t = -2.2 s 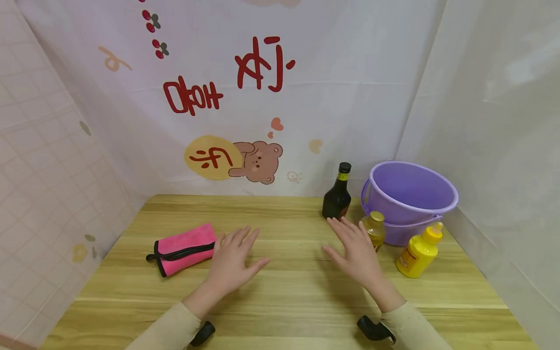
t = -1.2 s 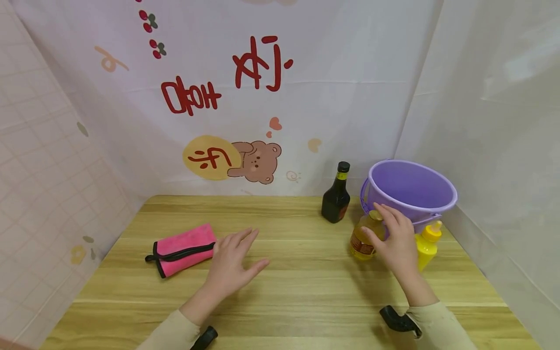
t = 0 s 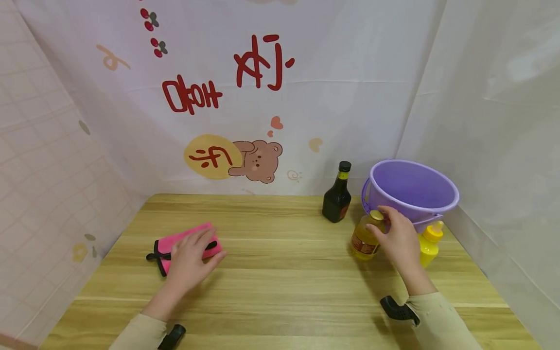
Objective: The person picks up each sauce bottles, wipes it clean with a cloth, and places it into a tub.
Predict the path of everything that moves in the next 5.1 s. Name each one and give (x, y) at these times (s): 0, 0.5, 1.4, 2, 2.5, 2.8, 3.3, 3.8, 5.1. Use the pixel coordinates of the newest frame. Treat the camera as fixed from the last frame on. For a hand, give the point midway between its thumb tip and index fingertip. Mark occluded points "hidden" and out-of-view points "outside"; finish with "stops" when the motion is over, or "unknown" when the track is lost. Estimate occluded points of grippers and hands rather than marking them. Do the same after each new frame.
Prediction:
clear bottle of yellow oil with gold cap: (367, 236) (367, 236) (333, 235) (311, 235) (303, 236) (299, 237) (294, 238) stops
right hand: (376, 219) (375, 220) (338, 216) (315, 215) (304, 216) (298, 217) (292, 220) stops

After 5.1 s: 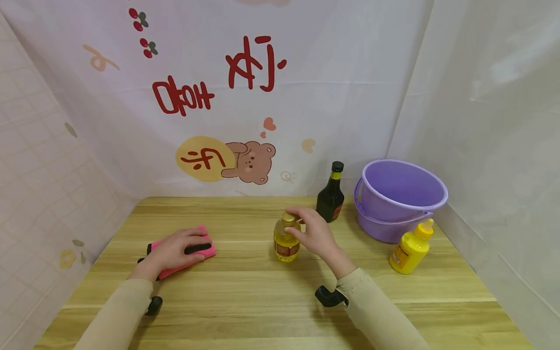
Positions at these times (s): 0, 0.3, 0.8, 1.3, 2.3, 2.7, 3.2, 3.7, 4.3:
pink cloth with black trim: (180, 252) (180, 252) (181, 252) (185, 251) (229, 237) (246, 232) (258, 234) (261, 235) (260, 241)
left hand: (206, 251) (206, 250) (206, 249) (209, 244) (246, 226) (264, 223) (276, 227) (279, 232) (276, 240)

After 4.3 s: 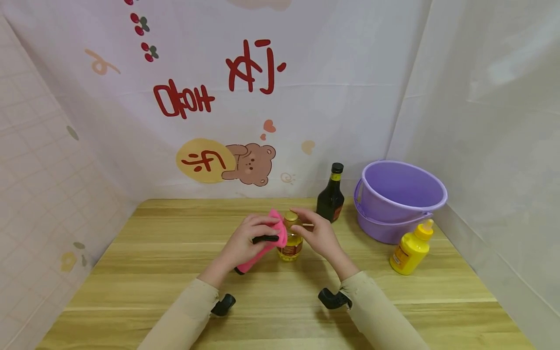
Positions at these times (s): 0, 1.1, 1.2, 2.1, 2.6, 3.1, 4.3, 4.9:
pink cloth with black trim: (261, 242) (256, 248) (255, 250) (252, 261) (245, 249) (253, 234) (258, 240) (258, 243)
left hand: (276, 241) (271, 248) (271, 249) (273, 261) (265, 246) (270, 229) (276, 238) (272, 241)

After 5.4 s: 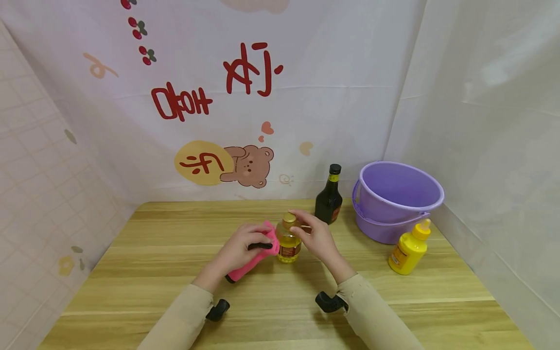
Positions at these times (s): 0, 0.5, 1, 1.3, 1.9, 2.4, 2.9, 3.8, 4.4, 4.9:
pink cloth with black trim: (253, 252) (252, 259) (251, 261) (250, 261) (248, 261) (243, 250) (243, 244) (257, 224) (264, 227) (264, 234)
left hand: (269, 250) (270, 259) (272, 261) (274, 262) (269, 259) (262, 244) (261, 235) (272, 216) (278, 222) (277, 229)

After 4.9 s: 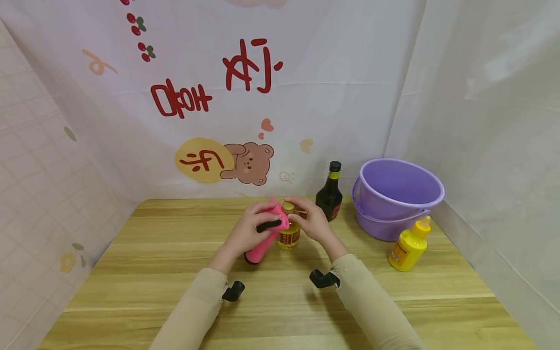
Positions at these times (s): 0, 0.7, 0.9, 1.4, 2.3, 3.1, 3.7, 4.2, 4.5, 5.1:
pink cloth with black trim: (264, 231) (261, 235) (261, 236) (257, 244) (253, 251) (248, 248) (255, 225) (260, 228) (260, 231) (261, 233)
left hand: (277, 227) (272, 230) (271, 230) (269, 238) (270, 249) (266, 242) (268, 218) (274, 223) (276, 226) (273, 228)

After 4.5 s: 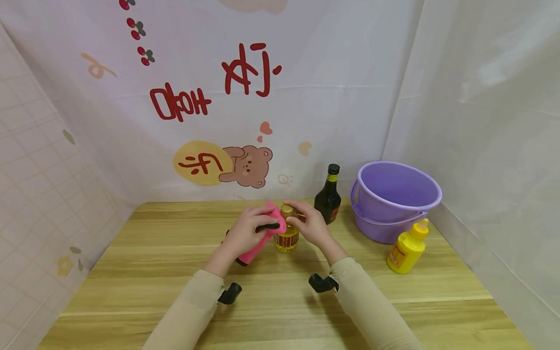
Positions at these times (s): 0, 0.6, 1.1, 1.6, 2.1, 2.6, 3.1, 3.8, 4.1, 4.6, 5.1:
pink cloth with black trim: (259, 233) (260, 236) (259, 239) (256, 246) (253, 252) (252, 253) (250, 255) (246, 251) (244, 248) (244, 243) (246, 241)
left hand: (275, 229) (273, 231) (271, 234) (270, 243) (270, 249) (269, 250) (269, 251) (261, 242) (259, 237) (258, 233) (260, 231)

